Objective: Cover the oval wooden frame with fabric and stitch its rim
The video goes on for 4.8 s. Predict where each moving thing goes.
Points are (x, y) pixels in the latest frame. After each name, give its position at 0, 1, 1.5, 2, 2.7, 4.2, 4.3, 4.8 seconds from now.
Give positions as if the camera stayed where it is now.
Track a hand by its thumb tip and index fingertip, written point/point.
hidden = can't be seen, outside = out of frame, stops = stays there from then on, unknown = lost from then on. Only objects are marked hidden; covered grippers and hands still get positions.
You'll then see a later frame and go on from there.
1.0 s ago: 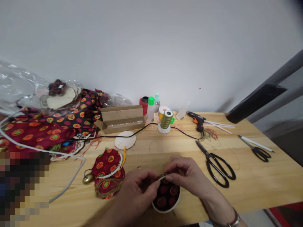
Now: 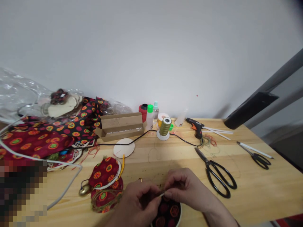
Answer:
wooden hoop with black patterned fabric: (167, 213) (165, 186) (164, 179) (162, 180) (161, 179) (160, 177) stops
tangle of red and green thread: (209, 140) (209, 140) (209, 140) (209, 140) (214, 142) (226, 142) (226, 143) (225, 146)
left hand: (160, 197)/(164, 203) (160, 185)/(164, 175) (158, 180)/(161, 176) (156, 178)/(158, 177) (156, 178)/(158, 178) (156, 176)/(156, 179) (156, 177)/(156, 179) (153, 175)/(153, 178)
right hand: (164, 196)/(164, 196) (169, 169)/(170, 173) (172, 166)/(171, 169) (188, 158)/(186, 148) (225, 140)/(223, 143) (206, 143)/(205, 148) (211, 138)/(212, 143) (247, 147)/(242, 146)

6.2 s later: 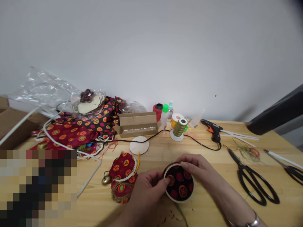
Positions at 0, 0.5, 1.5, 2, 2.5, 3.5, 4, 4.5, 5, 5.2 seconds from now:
wooden hoop with black patterned fabric: (179, 183) (177, 178) (178, 178) (179, 177) (179, 178) (180, 183) (179, 186) (183, 196) (186, 200) (186, 200)
left hand: (172, 178)/(174, 178) (171, 175)/(172, 175) (173, 176)/(175, 173) (174, 176)/(175, 170) (172, 175)/(175, 168) (174, 180)/(178, 174) (173, 181)/(176, 178) (174, 192)/(179, 194) (172, 201)/(180, 204) (173, 202)/(179, 206)
right hand: (179, 164)/(176, 167) (183, 164)/(181, 165) (183, 166)/(185, 168) (183, 164)/(185, 168) (183, 165)/(185, 168) (183, 169)/(186, 172) (182, 172)/(184, 174) (175, 152)/(170, 149) (155, 134)/(152, 135) (155, 136)/(153, 138)

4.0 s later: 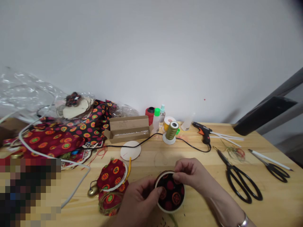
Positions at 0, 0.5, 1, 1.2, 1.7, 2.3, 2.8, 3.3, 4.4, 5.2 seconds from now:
wooden hoop with black patterned fabric: (170, 192) (175, 202) (177, 206) (178, 206) (178, 206) (178, 205) (177, 205) (177, 206) (167, 187) (168, 185)
long open cardboard box: (129, 129) (129, 129) (128, 130) (129, 133) (129, 136) (127, 131) (128, 139) (130, 135) (132, 128) (132, 128)
left hand: (164, 187)/(167, 184) (165, 198)/(170, 200) (164, 209)/(172, 211) (164, 209)/(171, 213) (164, 210)/(172, 212) (164, 209)/(172, 213) (165, 209)/(171, 212) (164, 209)/(172, 212) (161, 183)/(164, 182) (161, 182)/(164, 177)
right hand: (173, 177)/(176, 179) (166, 157)/(162, 154) (147, 139)/(144, 139) (147, 140)/(145, 142) (147, 143)/(145, 145) (147, 141)/(144, 142) (148, 143)/(148, 147) (150, 141)/(149, 145) (169, 164)/(166, 173) (169, 168)/(171, 171)

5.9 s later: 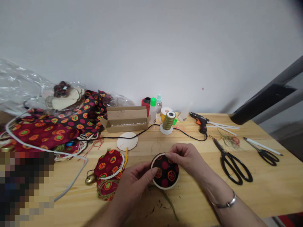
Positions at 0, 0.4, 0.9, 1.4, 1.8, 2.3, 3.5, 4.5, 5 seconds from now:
wooden hoop with black patterned fabric: (165, 171) (165, 172) (166, 179) (171, 190) stops
left hand: (159, 169)/(163, 162) (158, 167)/(161, 161) (158, 173)/(161, 174) (161, 181)/(164, 182) (160, 177)/(161, 180) (162, 181)/(162, 183) stops
right hand: (166, 155)/(170, 160) (165, 156)/(169, 160) (170, 146)/(166, 151) (194, 135)/(191, 136) (169, 152)/(162, 146) (195, 147)/(194, 140) (178, 140)/(176, 143) (163, 98)/(160, 102) (156, 70)/(156, 75)

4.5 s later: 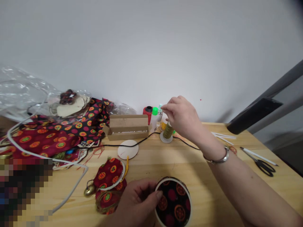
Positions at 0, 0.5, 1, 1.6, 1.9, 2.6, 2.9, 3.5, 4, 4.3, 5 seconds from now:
wooden hoop with black patterned fabric: (173, 202) (173, 202) (167, 189) (165, 184) (165, 183) (162, 185) (162, 185) (159, 188) (162, 192) (163, 203) (154, 182)
left hand: (164, 192)/(165, 195) (163, 191)/(164, 193) (159, 181)/(161, 181) (159, 178)/(161, 178) (159, 179)/(161, 180) (157, 177)/(156, 173) (157, 177)/(156, 176) (155, 176)/(154, 178) (159, 178)/(160, 173) (163, 185)/(165, 184) (149, 169)/(149, 166)
right hand: (166, 109)/(163, 112) (161, 85)/(160, 89) (173, 160)/(170, 166) (169, 171)/(170, 174) (169, 171)/(173, 175) (167, 174)/(173, 177) (167, 177)/(172, 179) (166, 178)/(172, 180) (166, 179)/(173, 182) (165, 190)/(172, 189) (166, 189)/(161, 181)

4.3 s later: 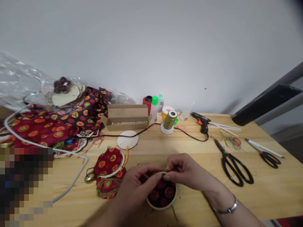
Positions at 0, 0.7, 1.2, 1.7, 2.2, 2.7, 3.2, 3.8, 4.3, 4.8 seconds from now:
wooden hoop with black patterned fabric: (161, 191) (153, 171) (155, 168) (161, 166) (161, 177) (163, 183) (155, 169) (155, 166) (157, 166) (160, 166)
left hand: (161, 175)/(164, 173) (147, 159)/(148, 156) (146, 159)/(147, 154) (154, 163)/(155, 156) (157, 167)/(158, 163) (158, 169)/(164, 166) (147, 159)/(151, 154) (146, 159)/(149, 152) (148, 159)/(150, 152) (152, 161)/(154, 156)
right hand: (164, 179)/(171, 178) (165, 178)/(160, 170) (165, 168)/(163, 166) (169, 157)/(169, 159) (166, 167)/(168, 170) (168, 170)/(171, 173) (167, 173)/(161, 168) (162, 172)/(155, 159) (167, 160)/(158, 159) (168, 156)/(164, 160)

